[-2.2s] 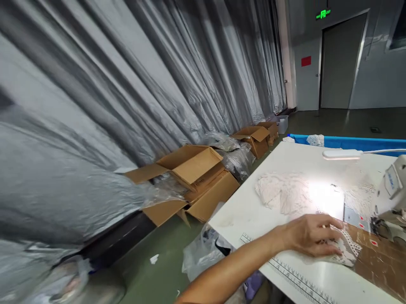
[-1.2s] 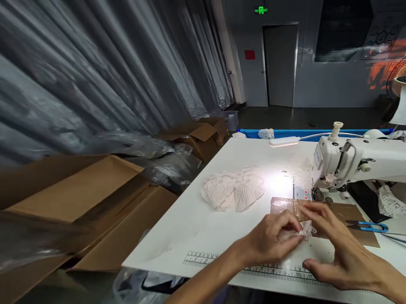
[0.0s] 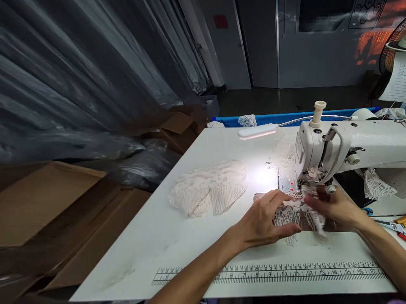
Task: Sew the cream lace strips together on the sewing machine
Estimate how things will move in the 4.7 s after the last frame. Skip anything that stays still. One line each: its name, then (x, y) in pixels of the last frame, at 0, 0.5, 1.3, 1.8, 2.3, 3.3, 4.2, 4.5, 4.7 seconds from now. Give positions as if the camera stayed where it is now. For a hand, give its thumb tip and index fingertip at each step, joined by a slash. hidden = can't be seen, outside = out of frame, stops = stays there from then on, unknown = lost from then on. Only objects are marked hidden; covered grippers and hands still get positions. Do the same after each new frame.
cream lace piece: (301, 215) (285, 216) (284, 214) (284, 216) (284, 216) (291, 218) (292, 212) stops
left hand: (300, 229)/(294, 200) (284, 204)/(280, 191) (284, 204)/(276, 189) (282, 205)/(276, 190) (282, 204)/(276, 190) (295, 203)/(297, 193) (294, 199)/(297, 194) (295, 201)/(300, 190) (295, 202)/(301, 190)
right hand: (303, 199)/(308, 202) (306, 207)/(294, 199) (310, 205)/(297, 199) (311, 216)/(296, 212) (309, 219)/(294, 214) (310, 216)/(297, 211) (311, 209)/(296, 203) stops

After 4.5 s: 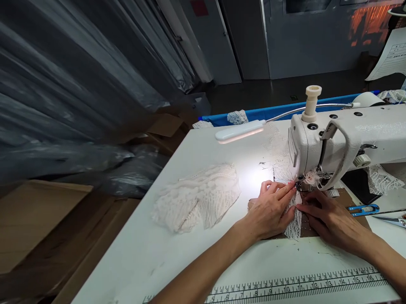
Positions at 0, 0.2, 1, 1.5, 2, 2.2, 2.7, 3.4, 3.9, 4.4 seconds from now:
cream lace piece: (294, 215) (294, 215) (295, 213) (297, 207) (290, 202) (289, 200) (293, 194) stops
left hand: (294, 206)/(299, 192) (294, 207)/(300, 192) (297, 208)/(299, 200) (296, 199)/(296, 189) (293, 182)/(286, 175) (287, 179)/(286, 173) (297, 208)/(294, 212) (292, 200)/(295, 202) (297, 209)/(299, 212) (295, 211)/(296, 216)
right hand: (313, 214)/(296, 207) (311, 213)/(296, 207) (310, 211)/(297, 204) (310, 203)/(296, 196) (310, 209)/(298, 198) (316, 203)/(303, 194) (310, 217)/(302, 203) (312, 211)/(296, 202) (315, 222)/(298, 221) (312, 204)/(297, 194)

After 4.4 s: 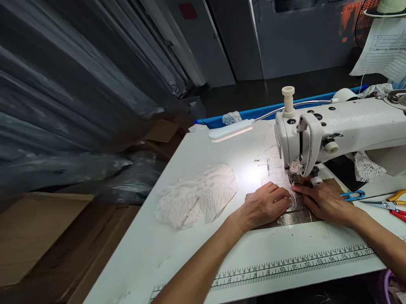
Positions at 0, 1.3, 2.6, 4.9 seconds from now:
cream lace piece: (284, 185) (276, 178) (276, 173) (275, 163)
left hand: (286, 200)/(287, 205) (286, 210)/(288, 196) (291, 204)/(286, 186) (221, 190)/(211, 194)
right hand: (302, 193)/(289, 186) (302, 196)/(289, 190) (307, 178)/(309, 187) unknown

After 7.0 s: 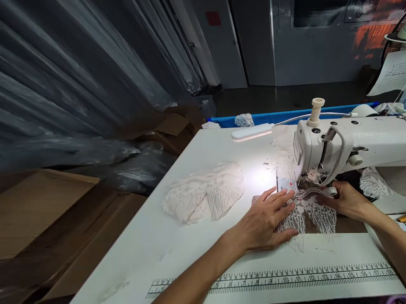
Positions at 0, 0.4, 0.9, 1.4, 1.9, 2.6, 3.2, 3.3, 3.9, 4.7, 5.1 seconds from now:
cream lace piece: (308, 214) (295, 219) (291, 219) (289, 219) (289, 218) (287, 220) (294, 225) (295, 224) (294, 214) stops
left hand: (298, 233)/(301, 208) (296, 214)/(286, 190) (285, 209)/(282, 192) (286, 210)/(280, 192) (285, 211)/(280, 191) (280, 211)/(278, 191) (297, 211)/(297, 200) (297, 211)/(297, 199) (297, 205)/(299, 193) stops
right hand: (316, 195)/(318, 195) (302, 196)/(304, 200) (306, 207)/(294, 196) (306, 206)/(293, 196) (312, 217)/(294, 211) (313, 218)/(295, 215) (313, 220)/(296, 216) (313, 220)/(296, 215) (313, 213)/(297, 206) (311, 212)/(295, 204) (309, 211)/(296, 204)

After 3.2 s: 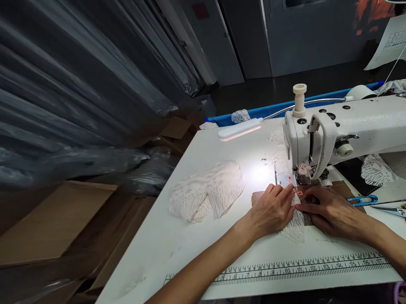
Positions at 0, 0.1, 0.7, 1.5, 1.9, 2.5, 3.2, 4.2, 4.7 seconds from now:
cream lace piece: (294, 218) (294, 218) (293, 207) (293, 205) (293, 206) (294, 205) (295, 196) (293, 189) (291, 184)
left hand: (295, 205)/(296, 194) (295, 204)/(295, 193) (295, 198)/(297, 186) (295, 197)/(298, 186) (295, 197)/(298, 184) (294, 198)/(296, 192) (295, 189)/(294, 185) (297, 210)/(297, 203) (298, 198)/(297, 203)
right hand: (313, 212)/(296, 209) (312, 212)/(296, 209) (312, 206)/(296, 199) (310, 205)/(293, 198) (308, 204)/(294, 198) (309, 201)/(294, 195) (307, 195)/(293, 189) (312, 196)/(299, 189) (312, 194)/(300, 189)

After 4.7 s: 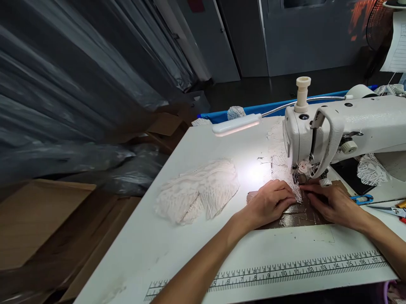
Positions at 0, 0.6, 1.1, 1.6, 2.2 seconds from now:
left hand: (295, 198)/(294, 203) (288, 194)/(293, 196) (293, 199)/(294, 203) stops
right hand: (310, 194)/(297, 189) (308, 202)/(293, 198) (312, 209)/(296, 207) (308, 198)/(295, 188) (309, 198)/(295, 192)

